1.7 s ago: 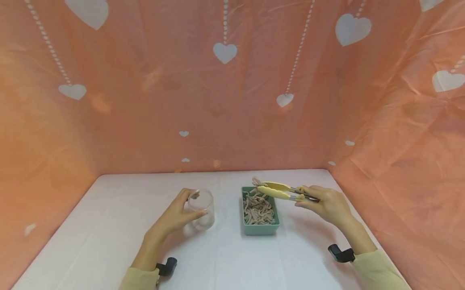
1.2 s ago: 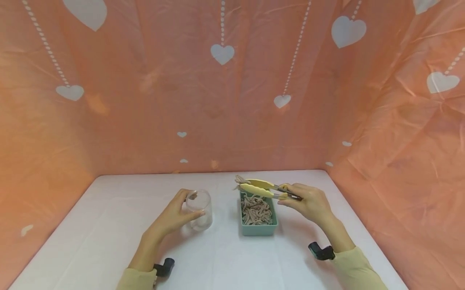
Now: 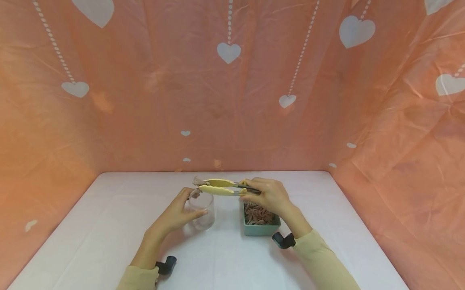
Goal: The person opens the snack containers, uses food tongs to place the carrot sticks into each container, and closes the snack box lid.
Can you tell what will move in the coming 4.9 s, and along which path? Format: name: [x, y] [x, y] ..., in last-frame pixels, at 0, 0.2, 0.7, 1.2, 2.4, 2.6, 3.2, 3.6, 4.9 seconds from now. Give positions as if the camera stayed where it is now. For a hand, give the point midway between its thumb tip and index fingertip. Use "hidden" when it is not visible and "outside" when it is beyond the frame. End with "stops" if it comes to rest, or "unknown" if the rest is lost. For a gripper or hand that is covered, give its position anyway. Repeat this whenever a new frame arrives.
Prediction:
yellow-tipped food tongs: [230, 188] [227, 190] [224, 194] [226, 194] [246, 190] [255, 190] [278, 192] [282, 199] [276, 203]
bunch of pale carrot sticks: [198, 184] [194, 187] [192, 192] [199, 200] hidden hidden hidden hidden hidden
right hand: [238, 193] [235, 194] [232, 198] [234, 198] [255, 195] [264, 195] [284, 196] [287, 200] [278, 203]

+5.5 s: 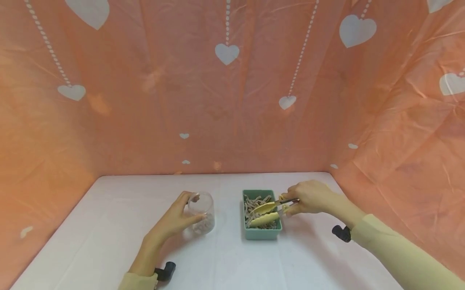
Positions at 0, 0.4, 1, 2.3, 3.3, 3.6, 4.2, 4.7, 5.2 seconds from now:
yellow-tipped food tongs: [278, 209] [279, 211] [282, 212] [273, 195] [232, 190] [227, 191] [227, 193] [227, 194] [240, 191]
bunch of pale carrot sticks: hidden [251, 218] [253, 214] [241, 192] [200, 192] [196, 195] [196, 198] hidden hidden
right hand: [281, 209] [284, 211] [288, 213] [280, 198] [240, 192] [233, 193] [233, 195] [234, 196] [246, 194]

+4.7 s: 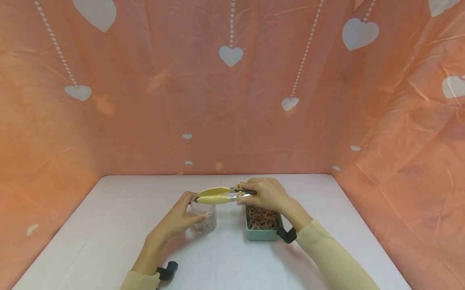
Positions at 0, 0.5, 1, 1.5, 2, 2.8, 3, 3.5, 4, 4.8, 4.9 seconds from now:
yellow-tipped food tongs: [229, 195] [241, 192] [263, 191] [278, 198] [279, 206] [277, 207] [276, 210] [277, 213] [280, 213] [286, 210] [287, 209]
bunch of pale carrot sticks: hidden hidden hidden hidden hidden hidden hidden hidden [251, 216] [255, 209] [256, 208]
right hand: [235, 196] [248, 195] [269, 195] [283, 199] [283, 206] [280, 210] [280, 213] [284, 217] [288, 219] [292, 212] [293, 212]

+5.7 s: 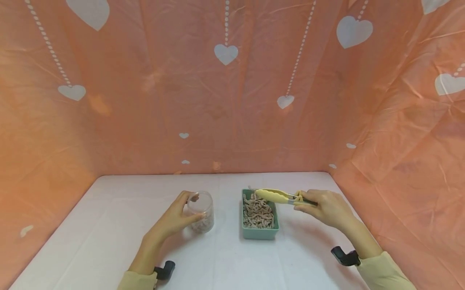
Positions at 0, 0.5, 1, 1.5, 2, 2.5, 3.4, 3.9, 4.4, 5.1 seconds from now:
yellow-tipped food tongs: [287, 198] [284, 194] [271, 186] [252, 186] [237, 193] [233, 196] [251, 190] [269, 192] [274, 197] [273, 199]
bunch of pale carrot sticks: [254, 194] [249, 188] [236, 181] [217, 183] [203, 195] [200, 200] hidden hidden hidden hidden
right hand: [295, 206] [290, 201] [277, 193] [258, 191] [243, 197] [241, 199] [259, 196] [275, 197] [278, 201] [275, 202]

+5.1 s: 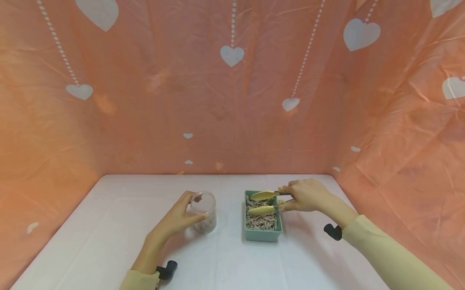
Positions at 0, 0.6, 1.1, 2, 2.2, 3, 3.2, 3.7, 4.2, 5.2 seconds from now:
yellow-tipped food tongs: [276, 201] [273, 200] [271, 199] [273, 201] [274, 201] [280, 199] [281, 196] [276, 192] [259, 188] [233, 193]
bunch of pale carrot sticks: hidden hidden hidden [249, 205] [249, 204] [252, 197] [253, 193] [247, 187] [228, 185] [201, 195]
right hand: [279, 203] [273, 199] [272, 199] [277, 204] [279, 205] [285, 202] [287, 201] [282, 197] [266, 193] [238, 197]

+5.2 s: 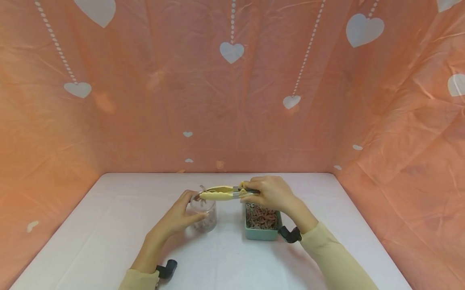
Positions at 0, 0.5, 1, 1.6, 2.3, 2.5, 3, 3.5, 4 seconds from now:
yellow-tipped food tongs: [232, 193] [226, 195] [225, 195] [230, 194] [256, 193] [261, 196] [274, 203] [281, 208] [279, 209]
bunch of pale carrot sticks: [201, 194] [196, 199] [202, 206] hidden hidden hidden hidden hidden hidden
right hand: [238, 196] [232, 199] [232, 198] [238, 198] [264, 200] [269, 201] [282, 206] [287, 209] [284, 210]

